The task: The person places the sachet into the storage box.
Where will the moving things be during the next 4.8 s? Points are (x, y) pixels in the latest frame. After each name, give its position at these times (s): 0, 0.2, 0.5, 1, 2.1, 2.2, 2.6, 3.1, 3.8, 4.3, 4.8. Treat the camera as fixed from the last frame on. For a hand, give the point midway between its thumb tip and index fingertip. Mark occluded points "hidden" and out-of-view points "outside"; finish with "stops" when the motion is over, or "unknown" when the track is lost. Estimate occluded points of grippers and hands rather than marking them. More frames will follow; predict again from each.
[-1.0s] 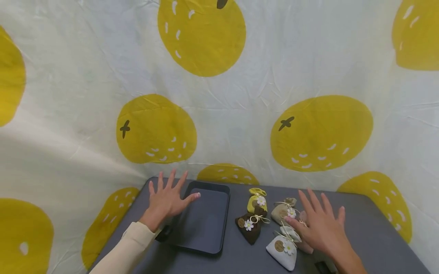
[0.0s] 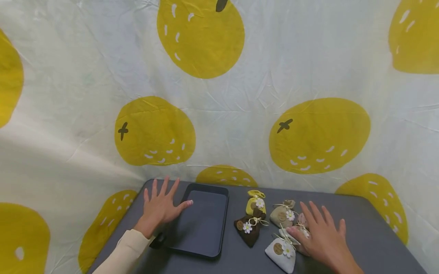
white sachet: (282, 253) (282, 253) (282, 253) (282, 253) (282, 253) (282, 253) (281, 252) (281, 252) (278, 241) (269, 228) (256, 216)
right hand: (300, 215) (300, 216) (299, 219) (298, 227) (292, 242) (294, 243) (292, 248) (293, 245) (291, 235) (281, 221) (268, 209)

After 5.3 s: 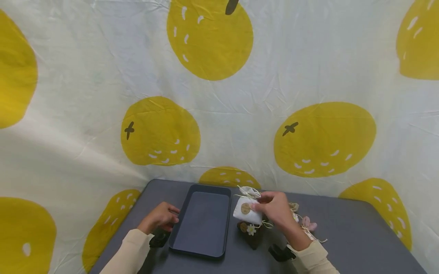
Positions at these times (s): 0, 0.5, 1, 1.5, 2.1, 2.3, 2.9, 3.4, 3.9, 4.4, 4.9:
white sachet: (248, 209) (236, 201) (223, 193) (215, 187) (208, 180) (207, 179) (204, 179) (203, 180) (202, 180) (201, 182) (200, 184)
right hand: (258, 204) (245, 195) (232, 188) (223, 181) (215, 175) (214, 174) (212, 174) (211, 175) (209, 176) (209, 177) (207, 180)

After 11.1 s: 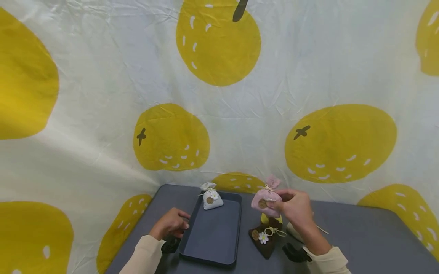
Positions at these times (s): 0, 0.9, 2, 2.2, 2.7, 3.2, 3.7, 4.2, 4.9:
pink sachet: (266, 202) (253, 193) (241, 188) (239, 187) (236, 187) (233, 186) (233, 186) (233, 189) (232, 192)
right hand: (275, 200) (261, 192) (249, 186) (248, 186) (245, 185) (241, 184) (241, 184) (241, 187) (241, 191)

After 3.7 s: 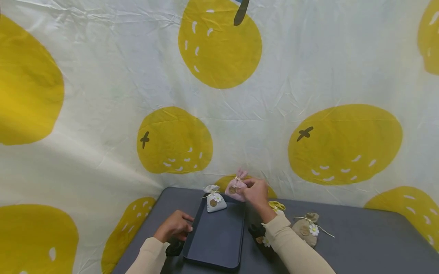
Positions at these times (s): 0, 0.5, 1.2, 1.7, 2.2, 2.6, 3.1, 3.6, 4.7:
pink sachet: (236, 189) (235, 192) (234, 195) (234, 195) (235, 196) (235, 198) (234, 200) (233, 204) (233, 204)
right hand: (244, 187) (244, 190) (244, 193) (243, 195) (244, 196) (243, 197) (243, 199) (255, 197) unknown

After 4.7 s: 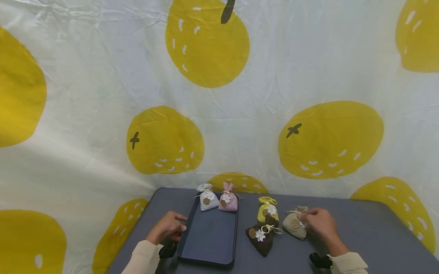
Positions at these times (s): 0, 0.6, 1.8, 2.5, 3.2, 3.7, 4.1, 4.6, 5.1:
beige burlap sachet: hidden (294, 225) (283, 204) (262, 197) (242, 195) (229, 198) (223, 198) (213, 198) (206, 199)

